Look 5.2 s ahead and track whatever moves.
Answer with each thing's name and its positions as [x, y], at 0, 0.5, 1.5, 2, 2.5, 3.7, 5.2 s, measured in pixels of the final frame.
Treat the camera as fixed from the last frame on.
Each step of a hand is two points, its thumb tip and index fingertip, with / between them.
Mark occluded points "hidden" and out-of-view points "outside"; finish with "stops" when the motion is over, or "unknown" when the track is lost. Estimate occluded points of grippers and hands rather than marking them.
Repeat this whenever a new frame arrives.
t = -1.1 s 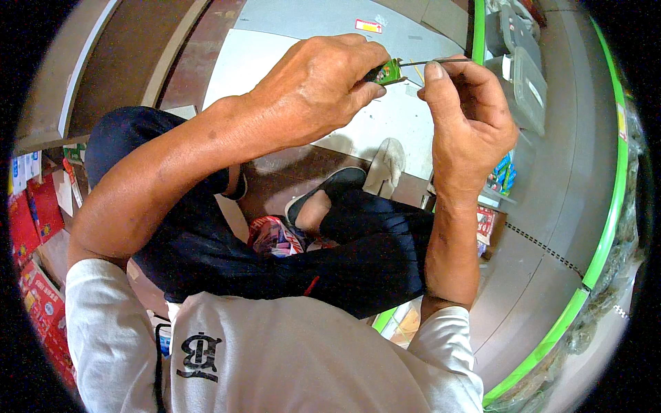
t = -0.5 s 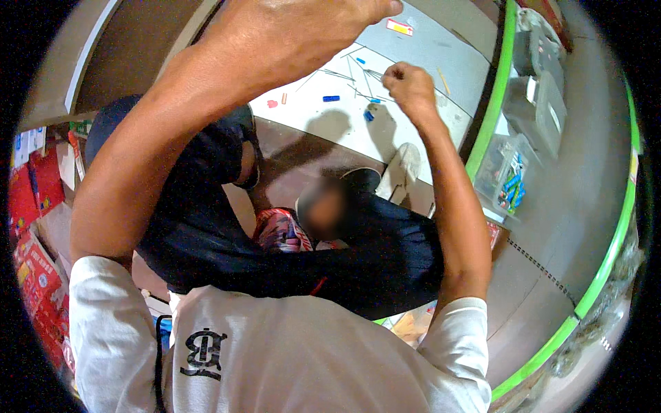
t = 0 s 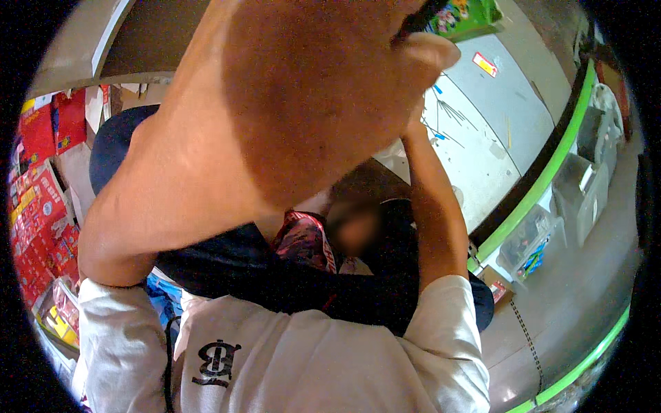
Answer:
small green carton: [463, 18] [464, 29] [476, 46] [548, 150] [539, 213] [562, 123] [519, 86]
thin dark stick: hidden hidden hidden [574, 135] [586, 287] hidden hidden
left hand: [460, 83]/[439, 48] [414, 109]/[396, 83] [438, 118]/[405, 92] [535, 170]/[522, 136] [521, 227]/[535, 204] [534, 152]/[526, 110] [492, 132]/[470, 96]
right hand: [391, 90]/[392, 86] [390, 98]/[391, 96] [396, 114]/[400, 110] [596, 151]/[588, 127] [599, 305]/[605, 286] [408, 120]/[407, 120] [407, 102]/[413, 100]

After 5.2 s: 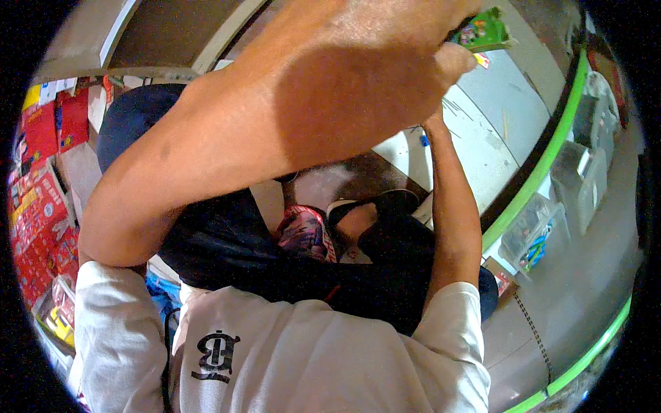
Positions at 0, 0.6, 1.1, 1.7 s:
small green carton: [479, 31] [537, 169] [532, 187] [538, 183]
thin dark stick: hidden [600, 220] [584, 257] hidden
left hand: [463, 74]/[438, 46] [518, 183]/[522, 158] [510, 194]/[526, 179] [519, 199]/[532, 171]
right hand: [402, 95]/[407, 94] [605, 218]/[595, 194] [572, 245]/[579, 231] [593, 240]/[593, 215]

